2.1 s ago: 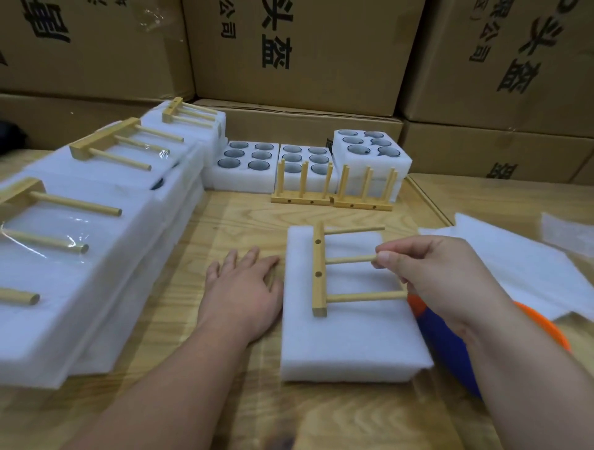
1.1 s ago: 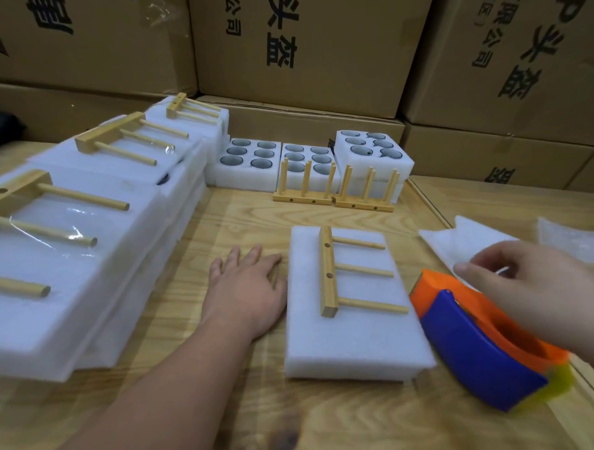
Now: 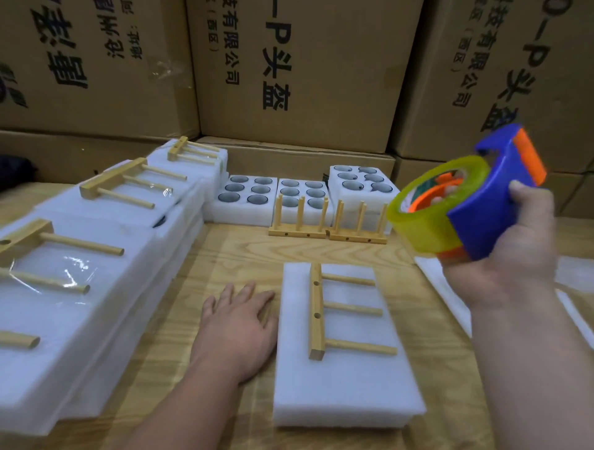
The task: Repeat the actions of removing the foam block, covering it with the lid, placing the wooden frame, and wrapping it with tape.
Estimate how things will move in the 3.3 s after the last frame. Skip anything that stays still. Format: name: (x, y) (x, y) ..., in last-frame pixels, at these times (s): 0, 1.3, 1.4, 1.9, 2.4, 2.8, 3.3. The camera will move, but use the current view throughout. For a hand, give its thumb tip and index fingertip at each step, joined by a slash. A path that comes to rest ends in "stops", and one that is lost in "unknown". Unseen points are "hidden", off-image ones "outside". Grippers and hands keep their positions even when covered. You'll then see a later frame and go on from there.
blue and orange tape dispenser: (469, 199) (327, 192) (328, 192) (325, 195) (340, 185) (332, 184) (306, 194)
left hand: (278, 306)/(273, 284) (339, 266)/(314, 170) (338, 262)/(318, 175) (333, 285)/(318, 159) (346, 278)/(325, 152) (280, 171)/(272, 137) (298, 198)/(308, 166)
right hand: (502, 179)/(474, 168) (370, 186)/(324, 193) (369, 188)/(323, 193) (362, 203)/(327, 206) (369, 197)/(339, 200) (331, 242)/(339, 207) (316, 267)/(322, 233)

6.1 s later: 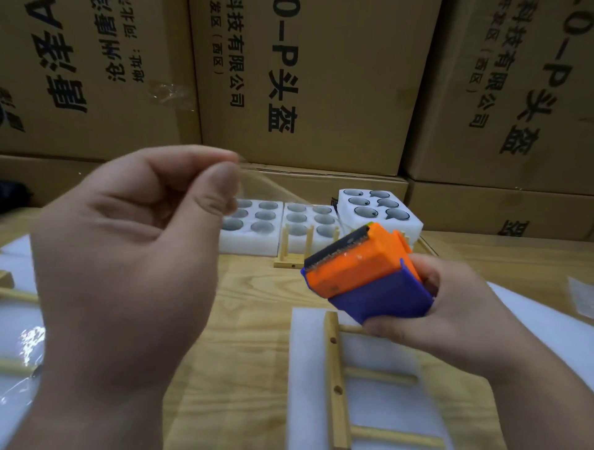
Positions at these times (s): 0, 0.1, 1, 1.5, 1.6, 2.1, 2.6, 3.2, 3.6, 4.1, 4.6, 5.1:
blue and orange tape dispenser: (369, 276) (383, 268) (415, 320) (410, 316) (410, 316) (406, 312) (414, 320) (422, 322) (421, 324) (419, 329) (434, 331) (527, 329)
right hand: (367, 336)/(371, 289) (392, 333)/(391, 271) (329, 258)/(402, 279) (324, 270)/(395, 283) (325, 270)/(396, 282) (322, 269)/(387, 279) (333, 276)/(389, 284) (345, 279)/(401, 286) (348, 280)/(394, 286) (351, 285)/(398, 291) (375, 284)/(408, 294) (473, 276)/(512, 299)

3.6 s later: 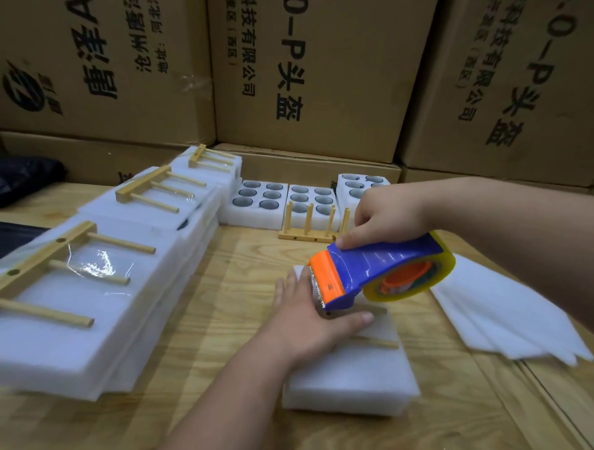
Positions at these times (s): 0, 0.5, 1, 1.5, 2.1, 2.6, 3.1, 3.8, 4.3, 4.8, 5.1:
blue and orange tape dispenser: (382, 270) (386, 275) (396, 278) (457, 274) (524, 291) (530, 311) (516, 320) (510, 355) (482, 346) (453, 341) (435, 345)
left hand: (373, 318)/(319, 262) (375, 334)/(294, 283) (378, 336)/(293, 282) (379, 337)/(295, 284) (379, 338)/(298, 285) (420, 361)/(386, 275) (430, 358)/(397, 284) (396, 334)/(394, 293) (388, 322)/(389, 295) (387, 328)/(380, 304) (387, 328)/(376, 308)
right hand: (332, 238)/(367, 245) (334, 243)/(371, 250) (352, 242)/(379, 253) (419, 236)/(450, 255) (480, 248)/(495, 270) (470, 269)/(501, 285) (457, 286)/(483, 297) (436, 316)/(488, 329) (400, 313)/(435, 306) (396, 294)/(412, 297) (378, 294)/(394, 300)

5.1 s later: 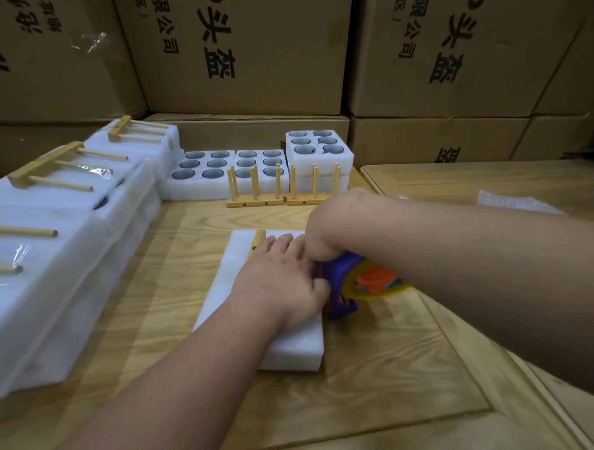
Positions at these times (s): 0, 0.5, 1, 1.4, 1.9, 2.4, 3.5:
wooden three-peg frame: (259, 240) (259, 240) (259, 240) (259, 240) (259, 240) (259, 240) (256, 273)
blue and orange tape dispenser: (360, 281) (421, 244) (448, 262) (414, 298) (424, 303) (466, 300) (478, 329)
left hand: (320, 274)/(318, 258) (322, 274)/(326, 239) (340, 273)/(350, 268) (455, 392)/(346, 230) (389, 336)/(333, 229) (210, 311)/(198, 277) (220, 323)/(209, 282)
right hand: (316, 243)/(331, 247) (419, 189)/(423, 220) (484, 227)/(465, 247) (458, 262)/(390, 259) (453, 315)/(390, 281) (432, 323)/(468, 322) (289, 284)/(293, 264)

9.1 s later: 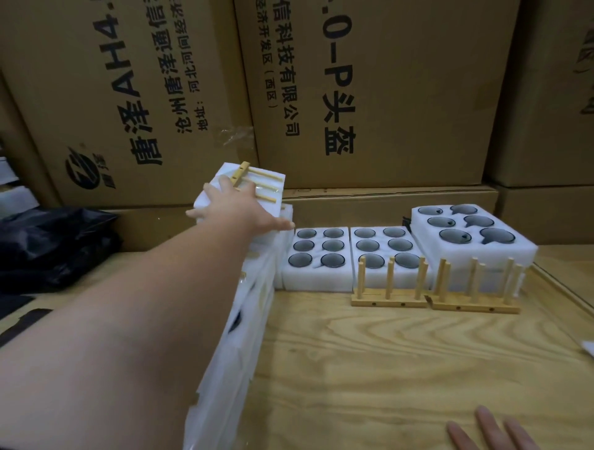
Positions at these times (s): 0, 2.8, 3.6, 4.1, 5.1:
white foam block holding six cups: (471, 238) (471, 238) (471, 238) (461, 231) (469, 155)

